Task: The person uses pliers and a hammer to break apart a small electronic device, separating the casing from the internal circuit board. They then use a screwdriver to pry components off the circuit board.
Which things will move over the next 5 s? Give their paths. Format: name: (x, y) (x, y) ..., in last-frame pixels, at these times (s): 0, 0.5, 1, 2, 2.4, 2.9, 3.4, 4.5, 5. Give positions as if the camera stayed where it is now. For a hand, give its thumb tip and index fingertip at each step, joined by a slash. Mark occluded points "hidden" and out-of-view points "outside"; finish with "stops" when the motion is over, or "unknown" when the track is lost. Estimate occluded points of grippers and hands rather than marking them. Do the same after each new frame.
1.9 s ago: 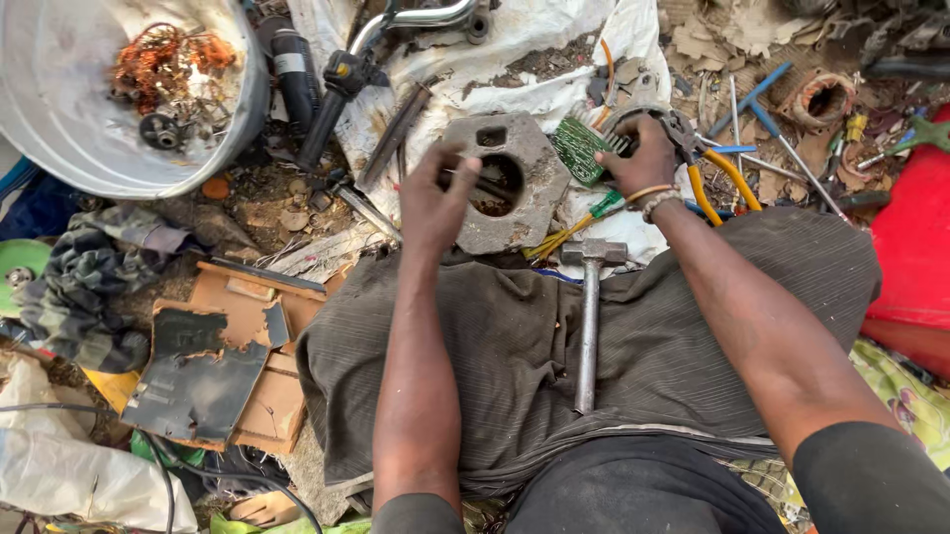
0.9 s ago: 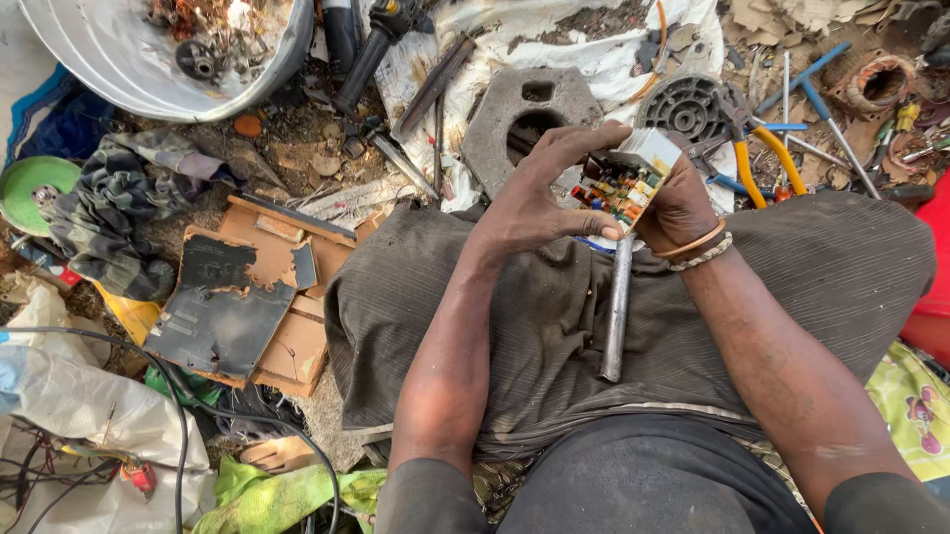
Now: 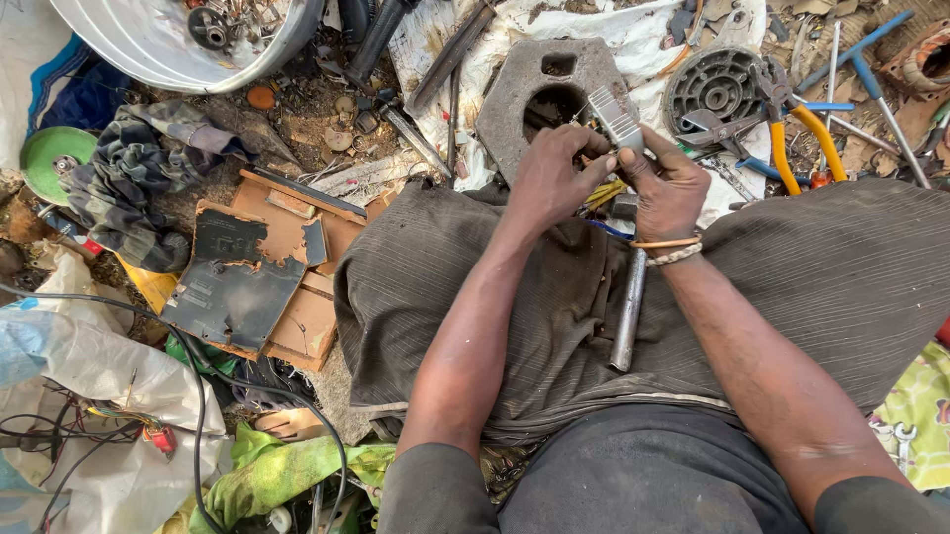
green circuit board with metal heat sink: (609, 131) (611, 135) (605, 132) (626, 146) (643, 149) (630, 149) (624, 148) (624, 145) (617, 138)
left hand: (611, 164)/(597, 155) (613, 160)/(600, 141) (606, 160)/(591, 143) (625, 162)/(607, 151) (633, 154)/(613, 147) (617, 152)/(608, 151) (618, 149)/(607, 149) (629, 150)/(613, 143) (621, 153)/(611, 159)
right hand: (623, 153)/(641, 123) (626, 146)/(636, 125) (625, 142)/(630, 123) (650, 153)/(652, 138) (663, 156)/(667, 140) (650, 159)/(659, 142) (645, 149)/(646, 138) (648, 146)/(646, 140) (650, 150)/(649, 146)

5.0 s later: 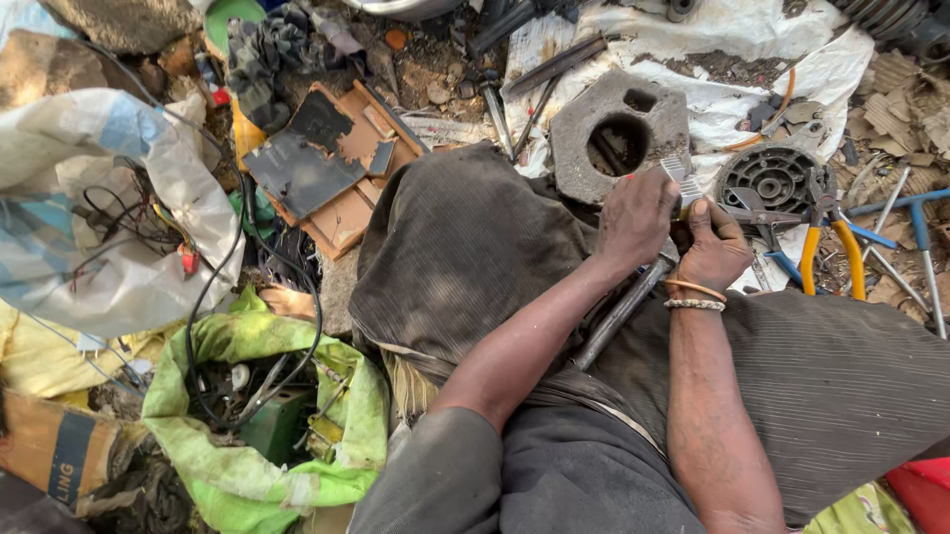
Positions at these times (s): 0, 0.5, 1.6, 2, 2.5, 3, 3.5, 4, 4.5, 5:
green circuit board with metal heat sink: (677, 184) (680, 193) (637, 203) (644, 202) (629, 222) (633, 182) (641, 218) (647, 231) (660, 239) (660, 241)
left hand: (675, 193)/(665, 199) (680, 210)/(672, 205) (444, 297)/(450, 283) (350, 331)/(321, 311) (638, 260)/(635, 186) (661, 217)/(626, 150) (654, 260)/(643, 163) (655, 199)/(656, 188) (664, 215)/(668, 196) (656, 215)/(666, 198)
right hand: (703, 207)/(704, 205) (703, 207)/(703, 204) (681, 207)/(682, 212) (699, 215)/(699, 212) (766, 212)/(746, 210) (459, 322)/(465, 267) (672, 219)/(680, 199) (666, 221)/(704, 188) (674, 224)/(692, 209) (686, 220)/(701, 209)

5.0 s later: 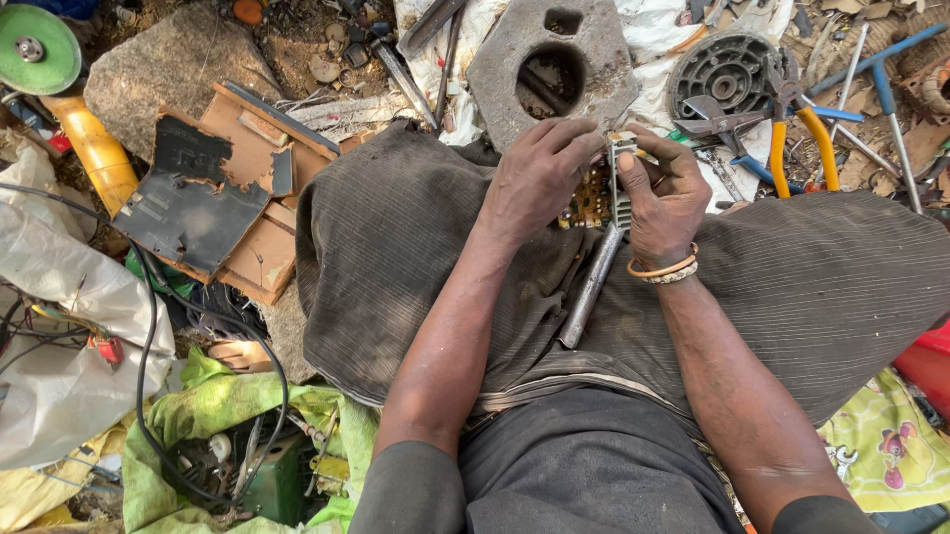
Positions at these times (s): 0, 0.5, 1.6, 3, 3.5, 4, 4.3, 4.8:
green circuit board with metal heat sink: (600, 188) (595, 193) (600, 196) (598, 197) (626, 159) (603, 117) (630, 131) (621, 163)
left hand: (589, 159)/(595, 136) (599, 157)/(599, 139) (607, 150)/(598, 141) (601, 142)/(588, 144) (586, 145)/(574, 156) (574, 147)/(581, 81) (602, 157)/(585, 97) (606, 165)/(611, 142)
right hand: (623, 158)/(638, 139) (619, 160)/(631, 139) (628, 149)/(631, 146) (626, 147)/(635, 145) (637, 164)/(670, 126) (630, 122)/(610, 77) (649, 126)/(689, 71) (631, 162)/(646, 138)

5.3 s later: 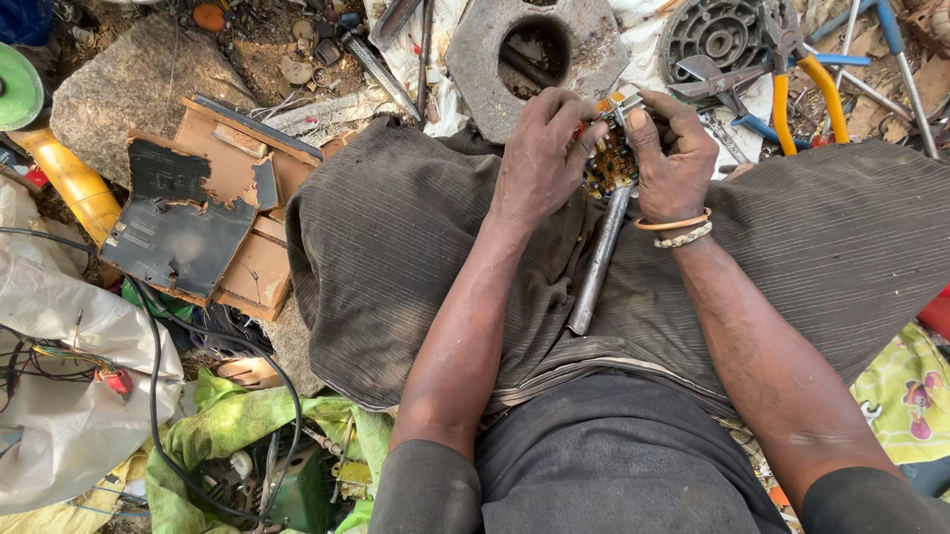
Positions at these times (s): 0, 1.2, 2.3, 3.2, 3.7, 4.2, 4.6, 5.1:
green circuit board with metal heat sink: (612, 145) (610, 150) (662, 147) (567, 121) (528, 70) (545, 101) (561, 109) (563, 116)
metal hammer: (606, 245) (606, 245) (606, 245) (606, 245) (606, 245) (606, 247) (653, 219) (611, 173)
yellow-handled pliers: (793, 77) (793, 77) (793, 77) (793, 77) (802, 76) (869, 31) stops
left hand: (602, 130)/(592, 114) (598, 118)/(601, 80) (594, 155)/(614, 110) (572, 117)/(548, 85) (529, 73)/(519, 67) (544, 91)/(520, 75) (555, 107)/(528, 88) (555, 119)/(536, 97)
right hand: (633, 115)/(643, 96) (636, 117)/(646, 88) (618, 186)/(734, 85) (584, 176)/(610, 81) (783, 119)/(843, 42) (592, 253)/(635, 189) (641, 220)/(658, 184) (607, 189)/(646, 122)

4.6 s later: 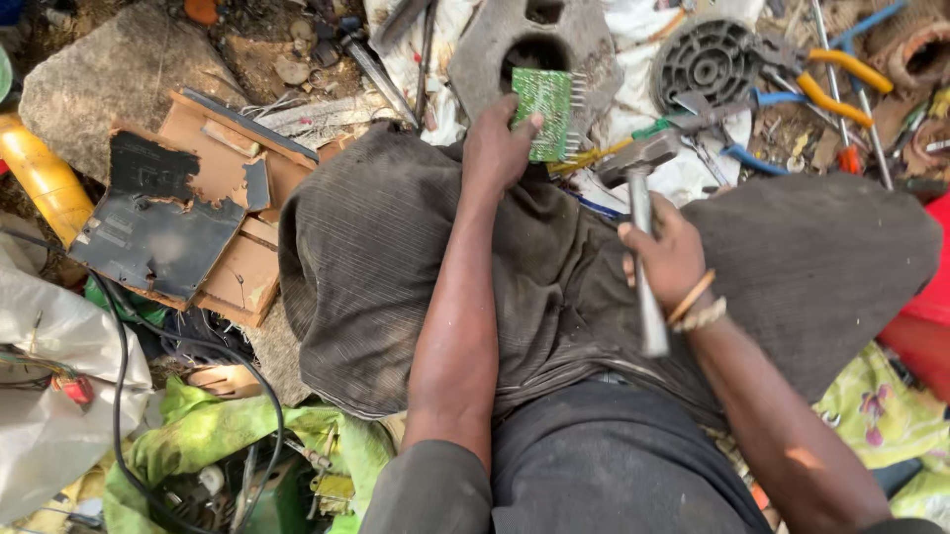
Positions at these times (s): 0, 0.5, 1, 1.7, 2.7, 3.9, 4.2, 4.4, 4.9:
green circuit board with metal heat sink: (546, 114) (550, 121) (552, 120) (542, 94) (546, 83) (562, 80) (565, 76) (567, 74) (574, 80)
metal hammer: (641, 223) (607, 174) (631, 156) (598, 197) (597, 238) stops
long red-handled screwdriver: (840, 119) (840, 119) (840, 119) (840, 119) (840, 119) (799, 113) (801, 116) (810, 111) (811, 74)
left hand: (541, 112)/(513, 92) (542, 123)/(523, 102) (543, 123)/(523, 102) (536, 100)/(510, 88) (546, 89)/(519, 77) (603, 100)/(537, 70) (606, 99)/(539, 68) (610, 97)/(541, 61) (595, 122)/(550, 65)
right hand: (624, 224)/(638, 190) (597, 192)/(636, 128) (616, 187)/(661, 122) (587, 218)/(619, 159) (794, 170)/(802, 156) (835, 136)/(831, 101) (845, 141)/(852, 99) (868, 146)/(861, 99) (846, 86)/(840, 67)

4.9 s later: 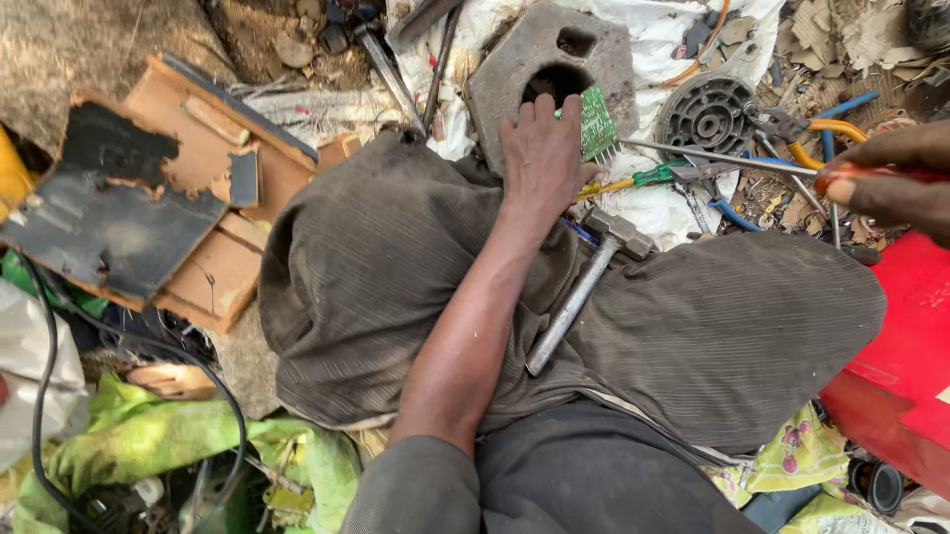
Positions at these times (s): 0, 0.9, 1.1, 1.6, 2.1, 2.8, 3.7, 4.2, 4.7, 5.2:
green circuit board with metal heat sink: (592, 125) (599, 123) (601, 136) (593, 115) (598, 113) (577, 120) (575, 110) (576, 100) (576, 112) (580, 107)
long red-handled screwdriver: (802, 172) (785, 132) (797, 149) (787, 104) (765, 126) (722, 134) (760, 67) (713, 51) (735, 66) (751, 44)
left hand: (604, 171)/(572, 104) (599, 167)/(575, 114) (582, 146)/(578, 111) (593, 156)/(570, 114) (592, 158)/(568, 111) (620, 150)/(626, 104) (606, 153)/(610, 111) (609, 146)/(613, 112) stops
right hand: (833, 192)/(827, 172) (855, 163)/(808, 128) (829, 148)/(850, 118) (852, 109)/(900, 81) (860, 172)/(858, 153) (708, 147)/(752, 121) (751, 81)/(790, 55) (708, 74)/(762, 50) (700, 80)/(719, 71) (698, 68)/(721, 67)

